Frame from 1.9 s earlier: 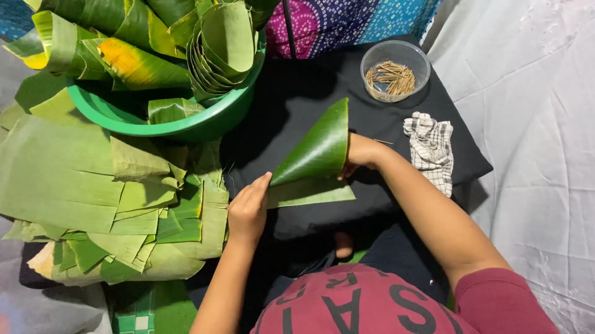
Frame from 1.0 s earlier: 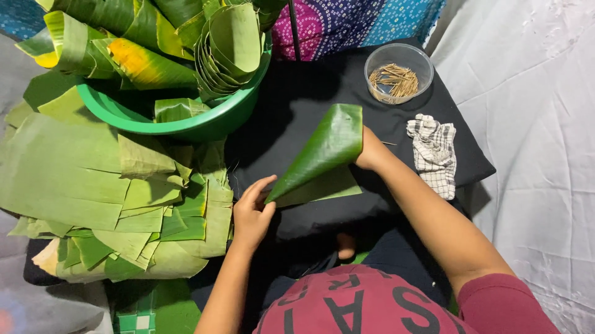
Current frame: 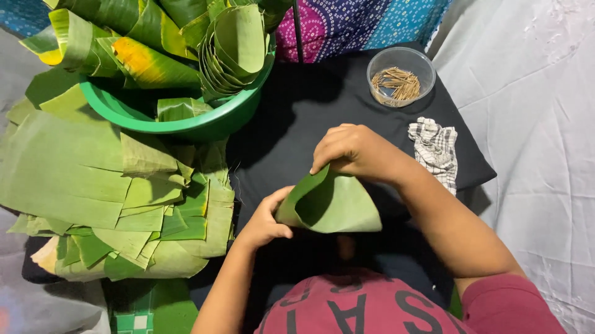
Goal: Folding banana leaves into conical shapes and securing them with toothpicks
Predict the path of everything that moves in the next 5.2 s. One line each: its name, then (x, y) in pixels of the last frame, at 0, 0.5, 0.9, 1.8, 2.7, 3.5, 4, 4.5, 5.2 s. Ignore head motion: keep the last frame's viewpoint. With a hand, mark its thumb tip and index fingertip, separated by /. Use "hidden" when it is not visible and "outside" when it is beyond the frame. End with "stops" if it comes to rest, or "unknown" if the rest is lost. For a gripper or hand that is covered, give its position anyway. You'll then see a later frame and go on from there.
banana leaf piece: (327, 202) (331, 194) (333, 199) (335, 197) (297, 161) (343, 189) (318, 171) (314, 173) (305, 157)
left hand: (296, 242)/(301, 189) (305, 220)/(294, 199) (306, 216)/(295, 202) (308, 226)/(299, 199) (293, 220)/(319, 205) (338, 205)/(315, 132) (308, 191)/(302, 160) (303, 192)/(305, 178) (305, 168)/(289, 173)
right hand: (333, 161)/(313, 174) (332, 157)/(323, 153) (345, 158)/(327, 133) (325, 157)/(333, 159) (322, 173)/(325, 169) (325, 183)/(326, 166) (336, 182)/(344, 165) (323, 194)/(338, 165) (346, 170)/(342, 157)

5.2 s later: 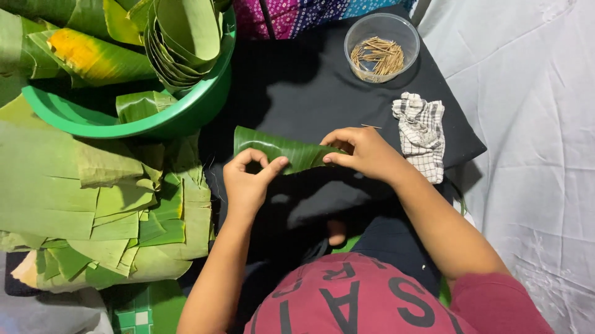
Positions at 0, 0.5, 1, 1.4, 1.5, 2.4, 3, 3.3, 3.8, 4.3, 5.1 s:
banana leaf piece: (284, 151) (284, 154) (279, 161) (281, 162) (284, 165) (301, 181) (298, 189) (262, 179) (258, 171) (274, 155) (276, 174)
thin strip of banana leaf: hidden hidden hidden hidden hidden hidden (364, 138) (491, 120) hidden hidden hidden
left hand: (285, 163)/(268, 169) (278, 163)/(255, 171) (260, 166)/(243, 150) (258, 167)/(246, 150) (260, 171)/(253, 159) (311, 221)/(300, 153) (268, 181)/(278, 152) (214, 174)/(218, 149) (201, 169)/(203, 167) (239, 178)/(239, 163) (254, 215)/(245, 168)
right hand: (328, 160)/(323, 147) (331, 156)/(324, 140) (334, 149)/(324, 143) (334, 155)/(322, 144) (332, 160)/(321, 146) (330, 171)/(318, 168) (383, 118)/(367, 127) (511, 105)/(503, 104) (450, 130)/(523, 117) (279, 260)/(254, 189) (288, 180)/(273, 181)

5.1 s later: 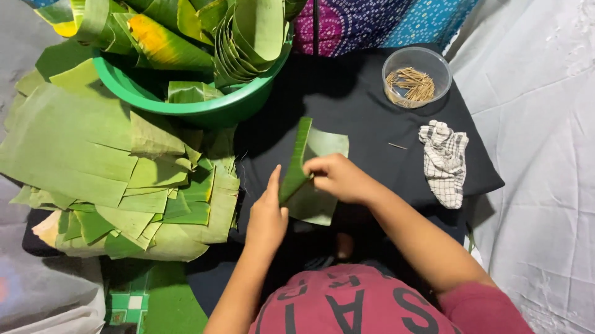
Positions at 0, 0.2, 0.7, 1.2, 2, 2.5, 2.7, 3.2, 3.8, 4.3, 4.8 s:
banana leaf piece: (307, 176) (307, 178) (310, 179) (314, 185) (316, 192) (320, 183) (327, 186) (330, 162) (320, 145) (344, 148) (344, 147)
left hand: (278, 212)/(279, 166) (293, 213)/(275, 179) (284, 208)/(274, 182) (281, 206)/(277, 190) (299, 225)/(301, 204) (302, 211)/(291, 186) (311, 246)/(303, 182) (292, 195)/(306, 179) (328, 190)/(326, 180) (350, 180)/(357, 124) (361, 181)/(360, 172)
right hand: (318, 184)/(304, 183) (310, 174)/(300, 171) (330, 166)/(322, 161) (326, 167)/(325, 160) (323, 166)/(327, 151) (335, 186)/(350, 182) (341, 179)/(364, 180) (352, 140)/(347, 137) (326, 191)/(332, 173) (350, 191)/(351, 167) (357, 186)/(357, 164)

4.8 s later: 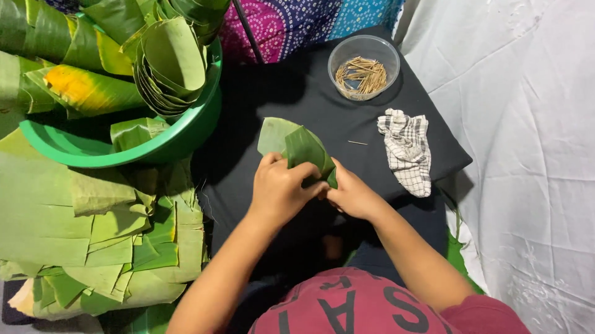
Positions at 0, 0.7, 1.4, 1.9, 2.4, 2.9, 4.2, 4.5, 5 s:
banana leaf piece: (297, 150) (286, 158) (283, 159) (274, 155) (267, 153) (267, 156) (277, 156) (278, 156) (278, 162)
wooden toothpick: (358, 143) (355, 140) (364, 127) (312, 164) (303, 161) (301, 160) hidden hidden hidden
left hand: (319, 184)/(314, 176) (299, 165)/(284, 163) (299, 166)/(284, 164) (297, 160)/(284, 161) (294, 157)/(289, 166) (289, 154)/(292, 155) (302, 162)/(293, 150) (303, 163)/(291, 147) (295, 178)/(275, 143)
right hand: (322, 187)/(319, 162) (363, 143)/(365, 141) (369, 141)/(371, 137) (323, 164)/(322, 168) (313, 164)/(312, 168) (306, 167)/(307, 160) (306, 163)/(308, 163) (304, 161)/(307, 160) (300, 174)/(303, 142)

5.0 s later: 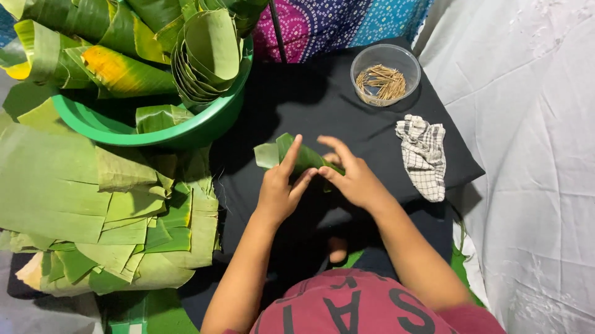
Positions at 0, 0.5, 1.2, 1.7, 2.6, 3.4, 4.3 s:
banana leaf piece: (297, 156) (295, 149) (303, 154) (295, 104) (207, 21) (214, 41) (201, 3)
left hand: (312, 173)/(298, 136) (287, 162)/(235, 136) (302, 189)/(289, 166) (243, 121)/(223, 78) (169, 46)/(170, 5) (185, 21)/(191, 32) (169, 16)/(174, 3)
right hand: (318, 169)/(322, 140) (306, 178)/(318, 157) (310, 182)/(324, 153) (282, 119)/(312, 91) (214, 69)/(220, 46) (212, 76)/(222, 74) (207, 45)/outside

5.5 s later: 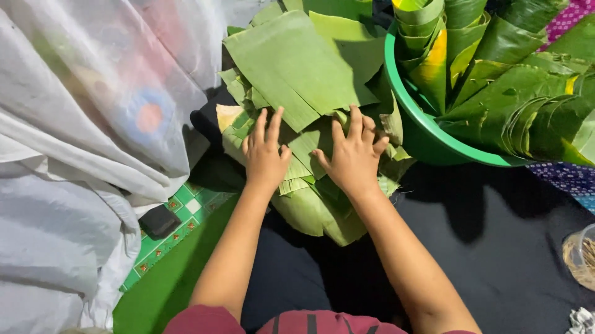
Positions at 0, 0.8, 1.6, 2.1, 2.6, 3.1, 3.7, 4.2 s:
flat pale banana leaf piece: (310, 150) (310, 150) (302, 149) (316, 176) (351, 198) (494, 290) (508, 310) (493, 308)
white checkered cloth: (582, 322) (582, 322) (582, 322) (582, 322) (582, 322) outside outside outside
left hand: (281, 147)/(279, 109) (287, 127)/(284, 124) (281, 108)/(265, 100) (262, 137)/(243, 116) (315, 233)/(327, 200) (429, 324)/(443, 289) (433, 295)/(450, 251) (427, 302)/(451, 247)
right hand: (321, 153)/(337, 124) (366, 119)/(352, 102) (312, 187)/(306, 164) (328, 221)/(325, 219) (421, 251)/(409, 249) outside outside outside

